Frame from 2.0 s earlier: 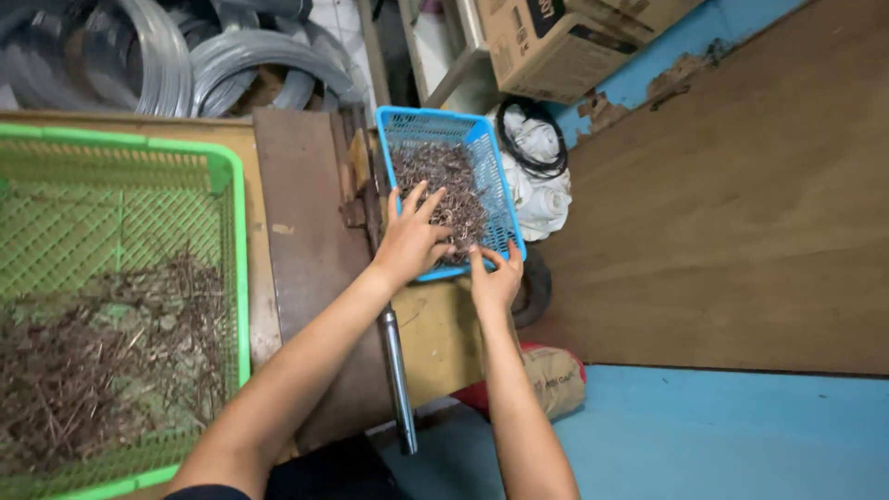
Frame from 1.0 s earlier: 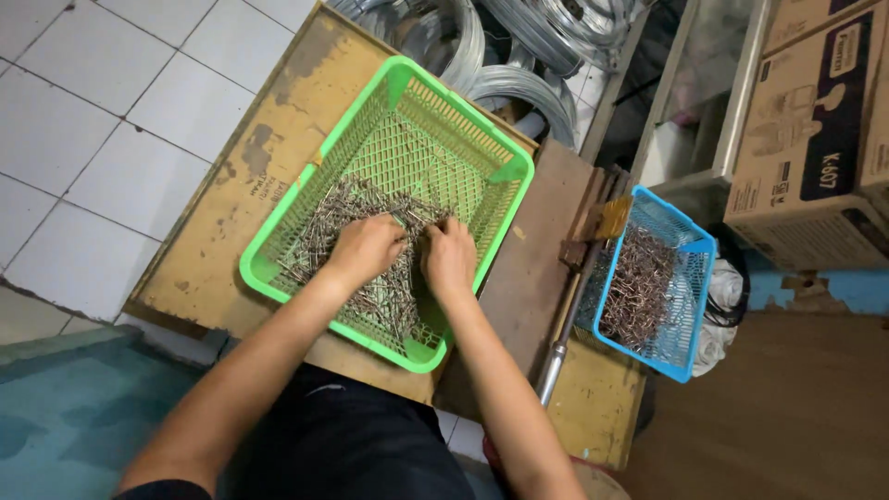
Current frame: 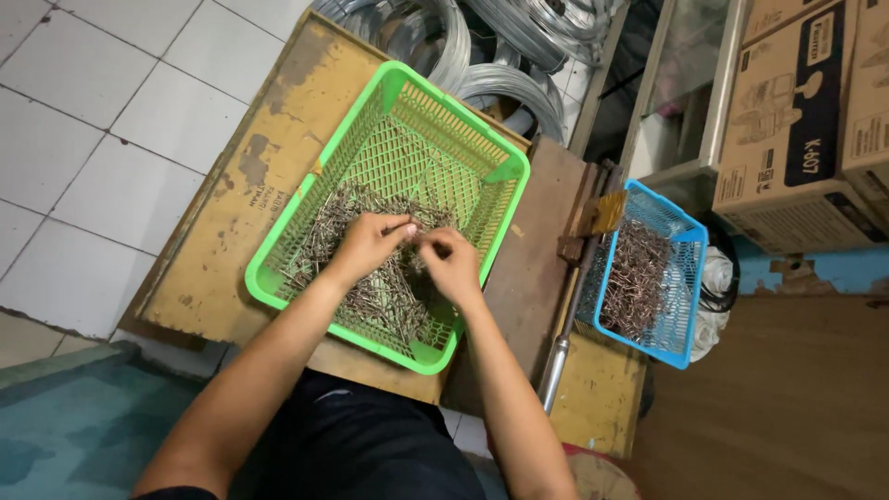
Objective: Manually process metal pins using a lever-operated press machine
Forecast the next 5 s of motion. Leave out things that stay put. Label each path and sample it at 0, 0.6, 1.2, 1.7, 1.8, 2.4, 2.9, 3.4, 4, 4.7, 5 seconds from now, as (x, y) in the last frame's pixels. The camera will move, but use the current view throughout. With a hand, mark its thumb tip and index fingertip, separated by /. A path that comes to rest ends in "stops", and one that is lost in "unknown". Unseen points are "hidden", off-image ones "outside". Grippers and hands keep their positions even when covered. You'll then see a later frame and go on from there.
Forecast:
steel press lever handle: (561, 343) (561, 343) (561, 343) (561, 343) (561, 343) (565, 354) (615, 350) (610, 353) (603, 355) (578, 348) (577, 346)
small bunch of metal pins: (421, 232) (428, 227) (420, 220) (416, 224) (414, 220) (587, 248) (576, 236) (585, 235) (595, 242) (607, 241) (607, 244)
left hand: (413, 229)/(415, 219) (411, 238)/(413, 224) (403, 223)/(404, 215) (400, 222)/(400, 214) (397, 219)/(396, 211) (570, 244)/(571, 239) (559, 228)/(558, 224) (572, 227)/(570, 224) (586, 238)/(587, 233) (590, 235)/(595, 232) (594, 240)/(596, 236)
right hand: (420, 246)/(420, 244) (446, 220)/(446, 218) (438, 223)/(437, 222) (484, 254)/(490, 239) (513, 268)/(517, 259) (593, 336)/(561, 340) (651, 346)/(607, 344) (642, 344)/(597, 344) (637, 342)/(591, 344) (599, 336)/(564, 325) (594, 328)/(560, 358)

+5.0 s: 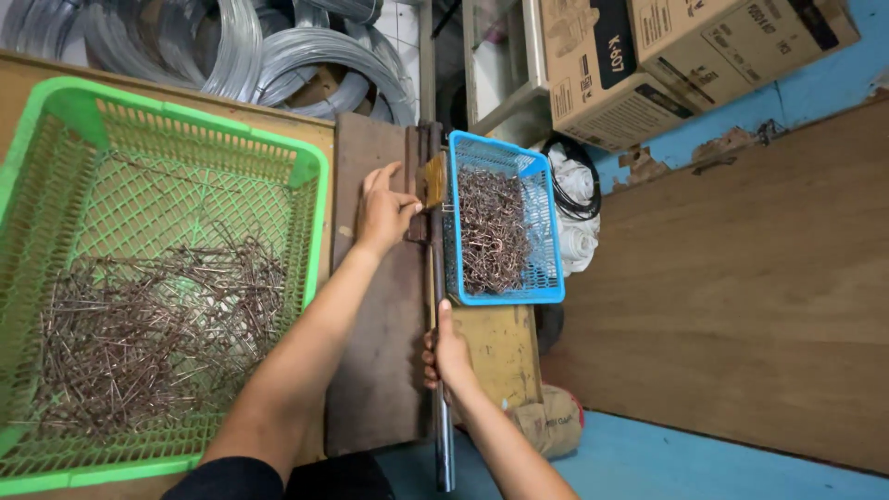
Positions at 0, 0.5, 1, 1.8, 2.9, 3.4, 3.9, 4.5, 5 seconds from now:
steel press lever handle: (440, 328) (438, 320) (432, 320) (472, 323) (437, 328) stops
small bunch of metal pins: (435, 207) (432, 206) (428, 203) (427, 207) (428, 285) (513, 266) hidden hidden hidden
left hand: (421, 207)/(421, 203) (422, 207)/(421, 202) (419, 204)/(418, 200) (418, 208)/(418, 202) (414, 287)/(411, 281) (503, 265)/(502, 259) (492, 266)/(498, 265) (163, 347)/(169, 336) (183, 345)/(175, 321)
right hand: (448, 302)/(430, 347) (441, 308)/(427, 344) (434, 306)/(417, 342) (502, 286)/(463, 310) (444, 309)/(457, 299) (518, 269)/(527, 271) (523, 258)/(525, 256) (218, 353)/(226, 321) (209, 330)/(212, 316)

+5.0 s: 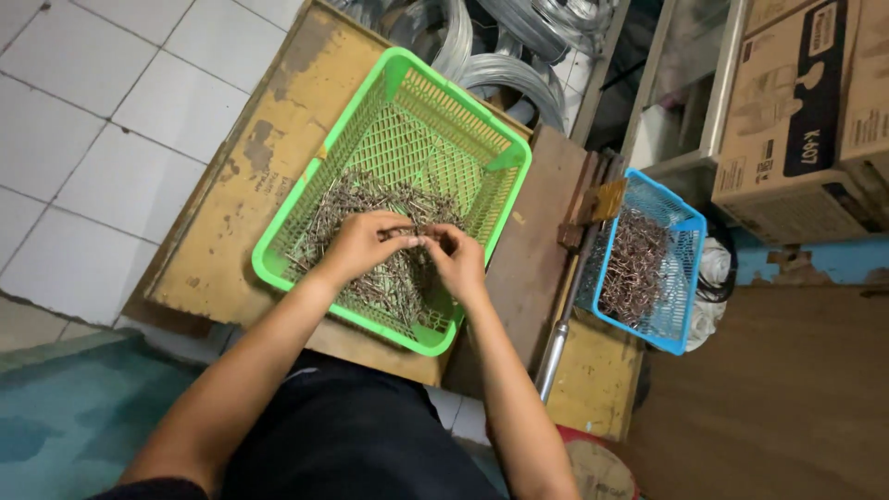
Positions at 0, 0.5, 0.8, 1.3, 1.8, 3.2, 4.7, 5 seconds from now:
steel press lever handle: (561, 328) (561, 328) (561, 328) (561, 328) (561, 328) (606, 334) (561, 340) (560, 337)
small bunch of metal pins: (421, 236) (416, 234) (422, 239) (424, 234) (495, 249) (591, 219) (620, 226) (616, 224)
left hand: (411, 243)/(411, 225) (408, 241)/(410, 230) (408, 239)/(407, 235) (412, 239)/(412, 230) (476, 251)/(476, 242) (579, 215)/(579, 213) (609, 224)/(613, 221) (606, 222)/(610, 221)
right hand: (423, 242)/(428, 234) (420, 246)/(415, 235) (419, 249)/(429, 228) (433, 237)/(438, 226) (575, 324)/(579, 324) (637, 330)/(604, 329) (555, 331)/(552, 347) (558, 330)/(553, 344)

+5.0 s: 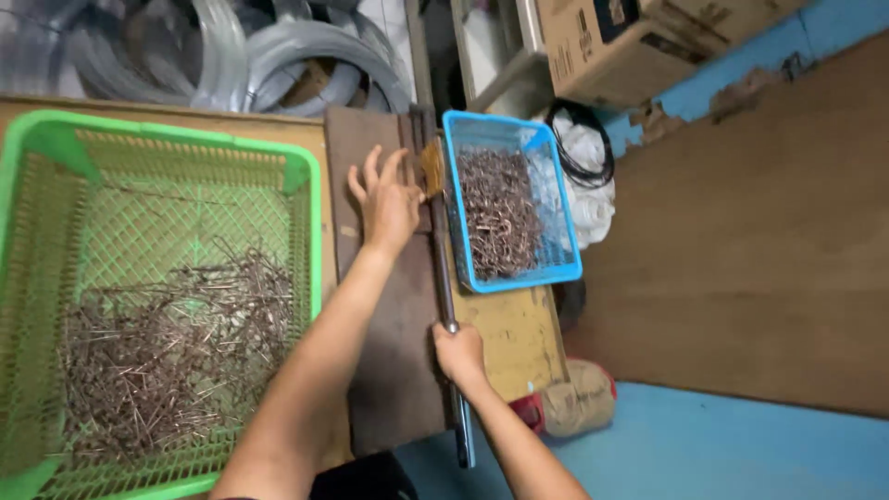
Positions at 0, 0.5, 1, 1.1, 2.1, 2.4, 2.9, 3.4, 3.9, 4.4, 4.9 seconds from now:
small bunch of metal pins: (432, 197) (428, 198) (421, 240) (424, 242) hidden hidden hidden hidden hidden hidden hidden
left hand: (421, 200)/(424, 198) (419, 203)/(419, 197) (406, 245)/(403, 239) (409, 247)/(404, 242) (532, 238)/(530, 227) (471, 277)/(479, 275) (202, 373)/(196, 359) (202, 371)/(196, 355) (201, 361)/(198, 349) (190, 363)/(190, 353) (194, 360)/(191, 347)
right hand: (439, 328)/(443, 343) (488, 298)/(453, 319) (486, 295)/(450, 319) (468, 300)/(443, 320) (551, 239)/(554, 249) (532, 261)/(531, 261) (240, 367)/(234, 356) (227, 370)/(233, 352) (215, 363)/(190, 330) (209, 350)/(202, 346) (211, 353)/(203, 343)

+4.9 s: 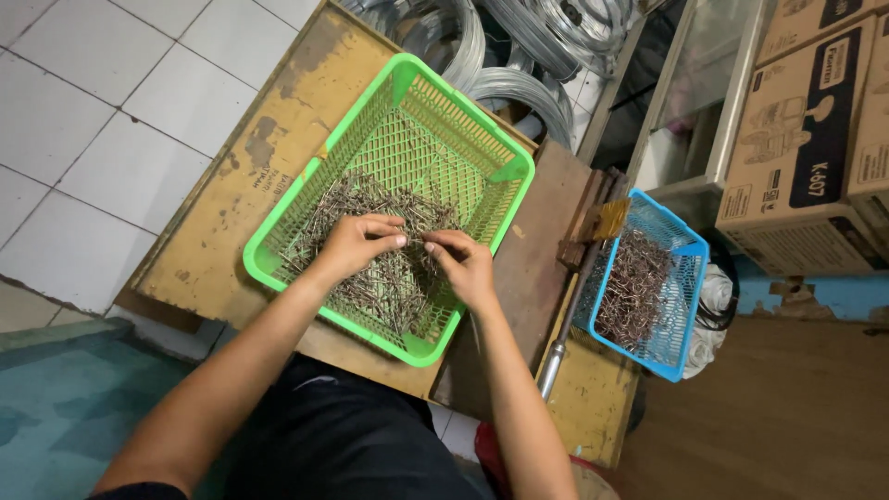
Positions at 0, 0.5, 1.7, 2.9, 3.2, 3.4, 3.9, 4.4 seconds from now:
steel press lever handle: (558, 349) (558, 349) (611, 353) (577, 351) (564, 351) (558, 352) (553, 357) (575, 351)
small bunch of metal pins: (415, 240) (436, 234) (572, 232) (612, 247) (614, 245) (614, 244) (609, 247) (605, 243)
left hand: (402, 245)/(402, 237) (422, 237)/(423, 228) (560, 224)/(555, 223) (596, 240)/(597, 237) (602, 241)/(604, 237) (600, 238)/(601, 234) (599, 242)/(603, 239) (595, 241)/(595, 239)
right hand: (426, 247)/(427, 237) (522, 282)/(531, 270) (645, 356)/(612, 348) (603, 341)/(551, 336) (551, 329)/(544, 363) (544, 343)/(542, 359) (545, 350)/(540, 365) (613, 347)/(577, 346)

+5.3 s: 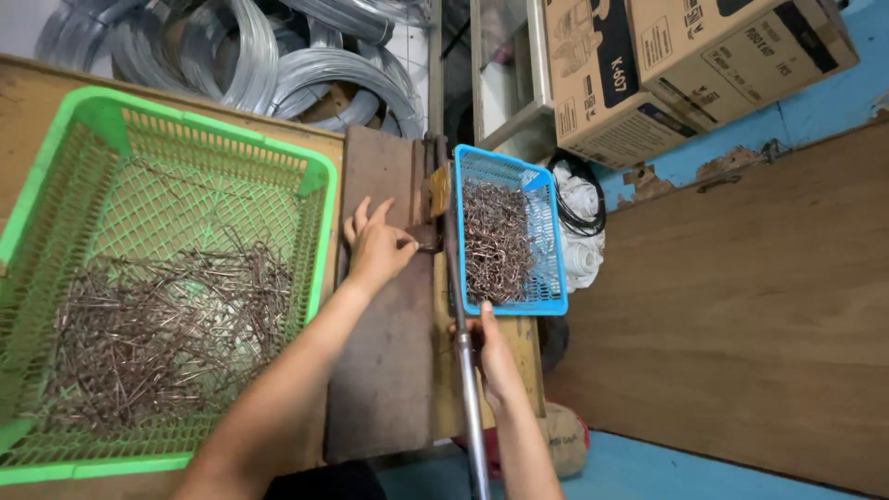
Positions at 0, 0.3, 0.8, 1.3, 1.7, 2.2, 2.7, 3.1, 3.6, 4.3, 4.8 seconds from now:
steel press lever handle: (464, 337) (446, 342) stops
small bunch of metal pins: (426, 247) (424, 242) (483, 291) hidden hidden hidden hidden hidden hidden hidden hidden
left hand: (416, 246)/(414, 241) (410, 245)/(409, 240) (472, 289)/(475, 282) (521, 277)/(523, 263) (446, 297)/(444, 304) (184, 365)/(178, 346) (194, 346)/(193, 335) (203, 344)/(194, 320) (202, 342)/(196, 323) (190, 322)/(187, 320) (158, 322)/(172, 312)
right hand: (491, 306)/(460, 331) (454, 315)/(445, 328) (494, 297)/(500, 296) (544, 283)/(542, 292) (522, 286)/(523, 286) (214, 354)/(220, 334) (221, 342)/(229, 332) (210, 330)/(207, 323) (226, 331)/(229, 312) (187, 361)/(191, 312) (225, 315)/(221, 301)

